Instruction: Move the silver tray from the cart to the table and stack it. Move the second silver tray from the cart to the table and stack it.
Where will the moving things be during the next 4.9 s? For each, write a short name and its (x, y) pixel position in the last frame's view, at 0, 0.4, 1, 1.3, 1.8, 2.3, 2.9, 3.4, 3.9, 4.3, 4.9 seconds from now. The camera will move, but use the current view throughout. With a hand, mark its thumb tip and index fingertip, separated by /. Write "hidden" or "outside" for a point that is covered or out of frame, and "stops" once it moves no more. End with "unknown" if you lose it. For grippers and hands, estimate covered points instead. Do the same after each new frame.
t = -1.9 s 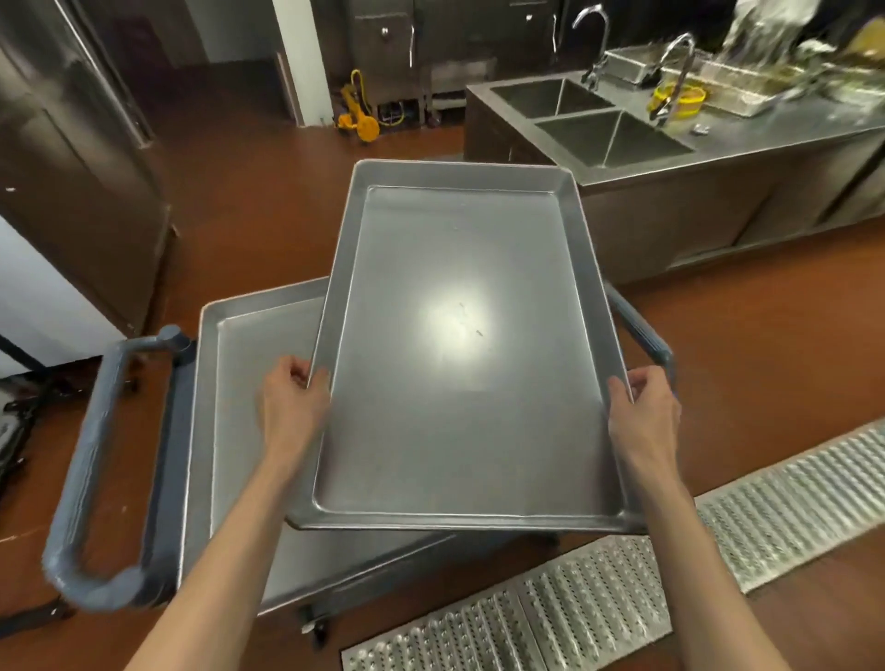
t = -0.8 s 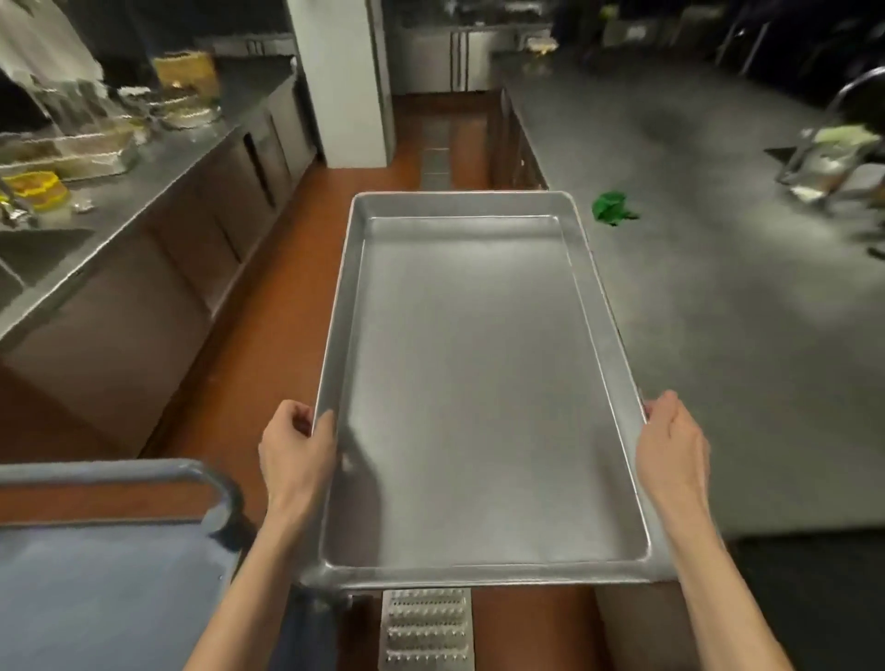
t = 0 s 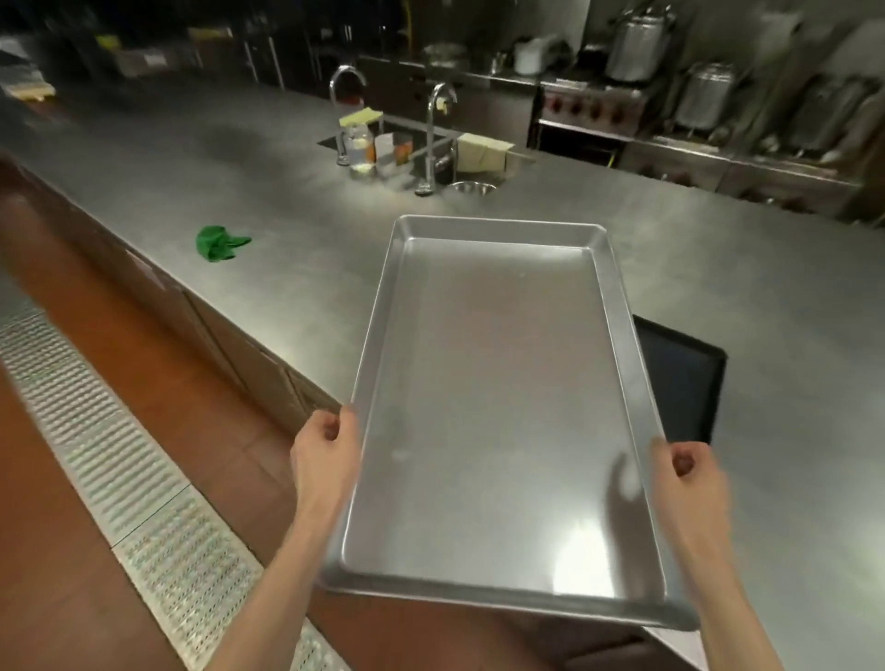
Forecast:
silver tray: (503, 392) (595, 386) (608, 396) (611, 396) (610, 414) (598, 412) stops
left hand: (346, 407)/(348, 443) (456, 369)/(451, 393) (494, 379)/(482, 389) (498, 388)/(489, 394) (496, 398)/(493, 405) (487, 399)/(485, 404) (488, 396)/(488, 395) (497, 367)/(492, 360) (421, 287)/(422, 260) (79, 371)/(93, 305) unknown
right hand: (659, 438)/(655, 457) (745, 460)/(738, 472) (722, 479)/(720, 495) (723, 480)/(722, 500) (717, 498)/(716, 511) (709, 497)/(702, 505) (700, 505)/(693, 511) (707, 449)/(727, 444) (667, 312)/(630, 293) (433, 267)/(388, 254) unknown

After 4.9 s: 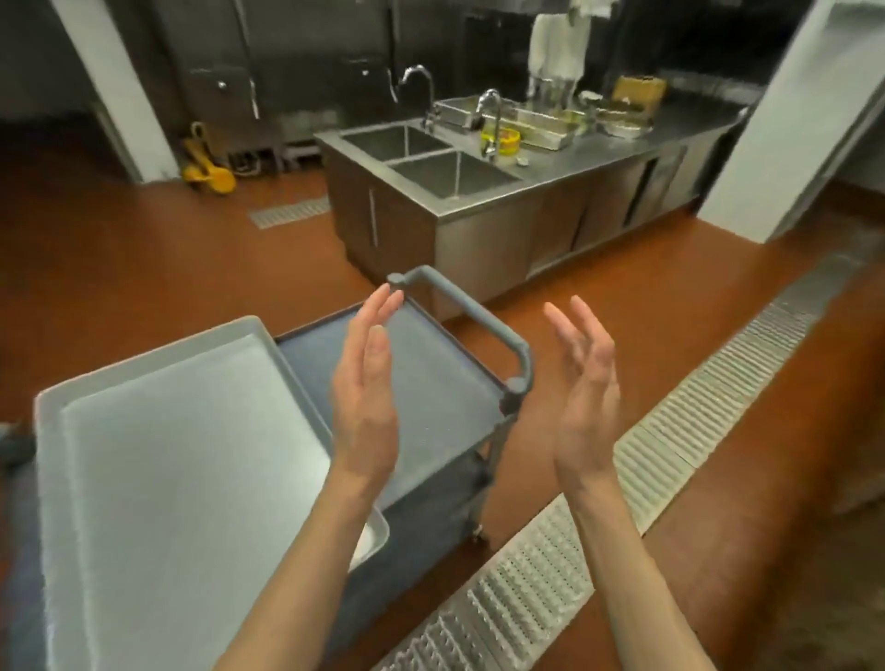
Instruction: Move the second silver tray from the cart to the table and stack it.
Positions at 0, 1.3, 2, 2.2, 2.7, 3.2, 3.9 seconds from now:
silver tray: (187, 498) (189, 491) (189, 491) (190, 493) (173, 476) (180, 401) (606, 454)
left hand: (381, 327)/(391, 287) (53, 645)/(26, 628) (34, 651)/(33, 637) (30, 650)/(26, 636) outside (26, 477)/(16, 483) (452, 417)/(448, 420)
right hand: (597, 339)/(568, 299) (325, 471)/(331, 452) (329, 463)/(334, 448) (331, 459)/(331, 460) (328, 443)/(325, 454) (351, 411)/(358, 401) (775, 616)/(787, 595)

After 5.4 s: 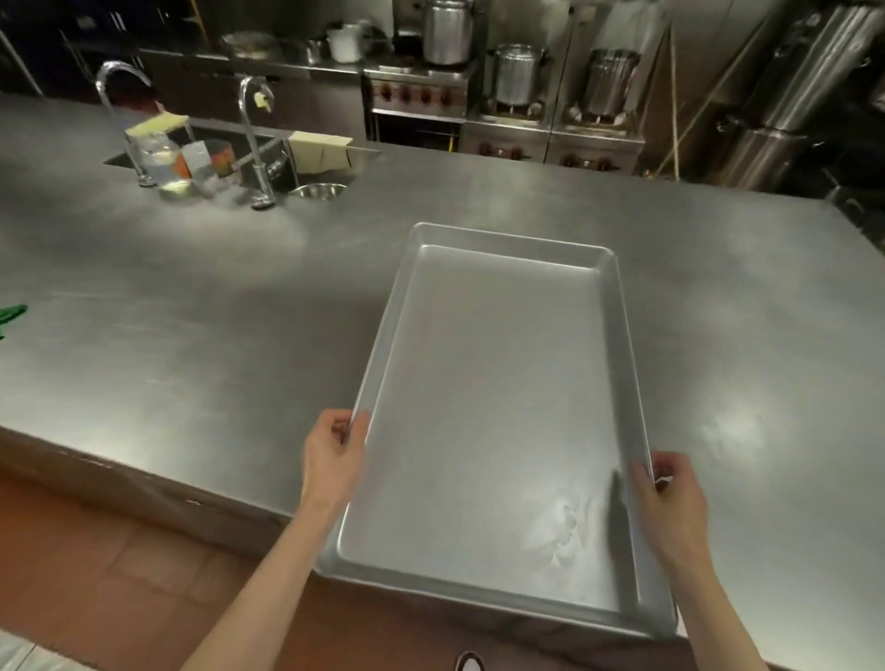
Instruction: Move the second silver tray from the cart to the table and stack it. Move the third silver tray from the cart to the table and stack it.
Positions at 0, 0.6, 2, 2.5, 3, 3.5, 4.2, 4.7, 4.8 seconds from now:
silver tray: (498, 405) (521, 395) (515, 399) (526, 414) stops
left hand: (362, 413)/(360, 422) (391, 416)/(395, 411) (392, 429)/(392, 418) (397, 414)/(389, 411) (360, 329)/(354, 313) outside unknown
right hand: (634, 464)/(643, 467) (627, 462)/(632, 462) (614, 465)/(615, 467) (610, 457)/(625, 450) (603, 348)/(578, 328) (364, 505)/(250, 452) unknown

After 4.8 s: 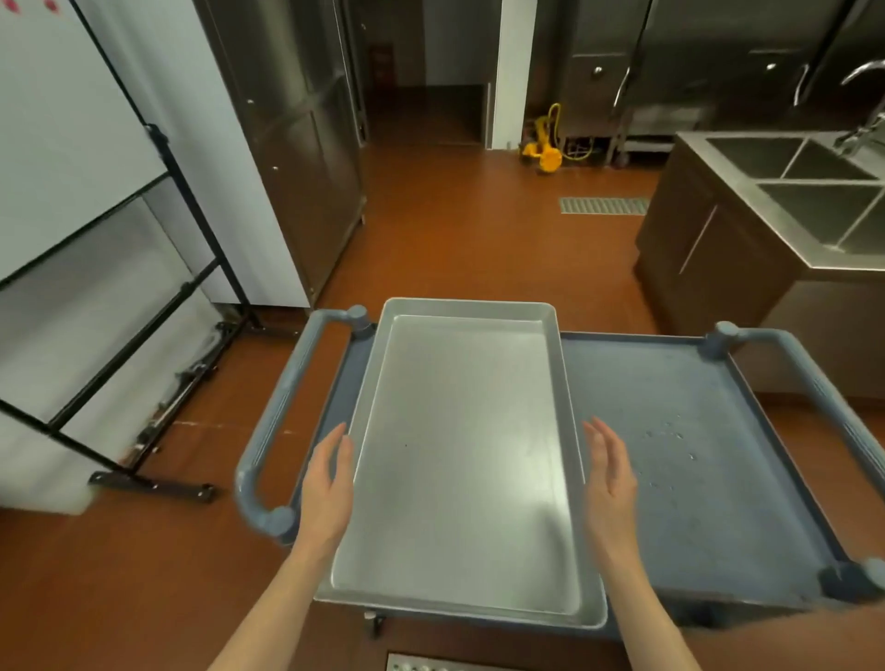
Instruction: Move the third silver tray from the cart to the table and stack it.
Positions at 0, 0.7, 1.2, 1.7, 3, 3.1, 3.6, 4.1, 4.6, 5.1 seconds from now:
silver tray: (465, 450) (458, 445) (456, 436) (572, 409) hidden hidden hidden hidden hidden hidden
left hand: (349, 440)/(345, 422) (346, 469)/(346, 460) (339, 449)/(342, 452) (437, 381)/(439, 385) unknown
right hand: (597, 435)/(589, 416) (570, 481)/(570, 479) (577, 480)/(576, 484) (722, 510)/(722, 518) unknown

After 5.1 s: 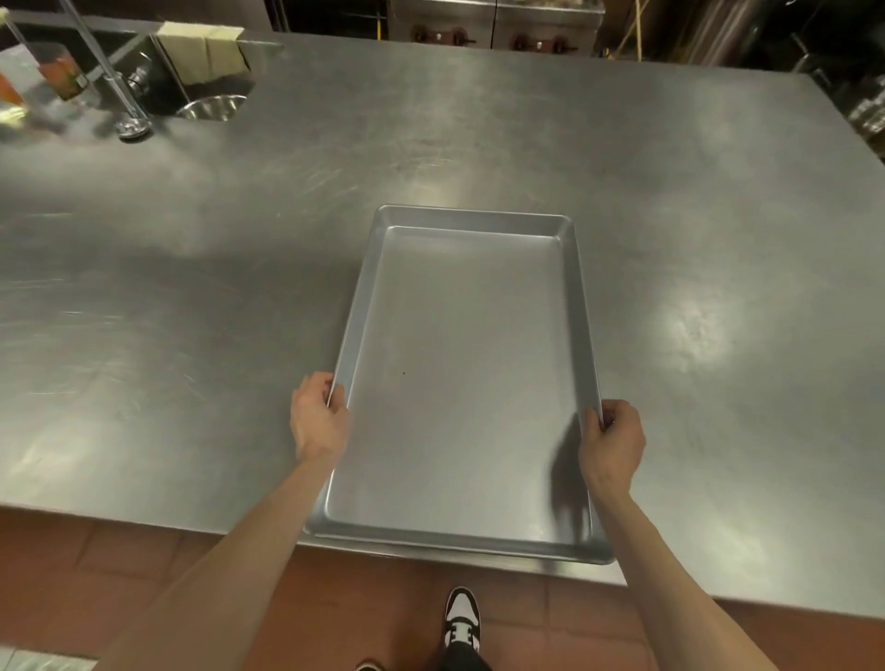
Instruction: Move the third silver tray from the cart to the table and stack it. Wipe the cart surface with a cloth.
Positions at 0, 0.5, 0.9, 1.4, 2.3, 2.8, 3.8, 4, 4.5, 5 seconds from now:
silver tray: (467, 368) (463, 369) (461, 367) (463, 370) (459, 376) (350, 327) stops
left hand: (332, 393)/(336, 391) (331, 401)/(335, 406) (335, 393)/(338, 387) (342, 401)/(343, 403) (337, 403)/(338, 402) (341, 366)/(327, 353) unknown
right hand: (596, 413)/(596, 416) (593, 415)/(593, 422) (588, 416)/(591, 414) (585, 423)/(584, 435) (581, 436)/(580, 450) (573, 395)/(587, 375) outside unknown

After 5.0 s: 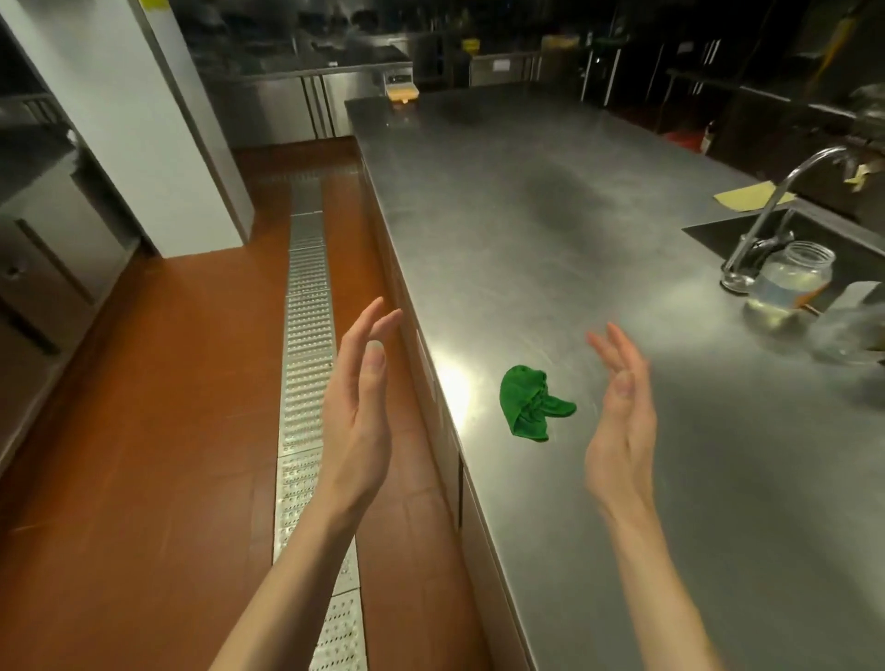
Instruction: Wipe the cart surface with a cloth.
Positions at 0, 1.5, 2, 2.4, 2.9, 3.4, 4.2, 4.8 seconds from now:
green cloth: (530, 403) (514, 385) (571, 329) (673, 388) outside hidden hidden hidden
left hand: (374, 339)/(382, 296) (489, 257)/(503, 255) (541, 229)/(564, 230) (681, 266)/(722, 276) (879, 615)/outside unknown
right hand: (620, 371)/(602, 327) (520, 378)/(532, 375) (602, 318)/(582, 309) (712, 370)/(697, 371) outside unknown

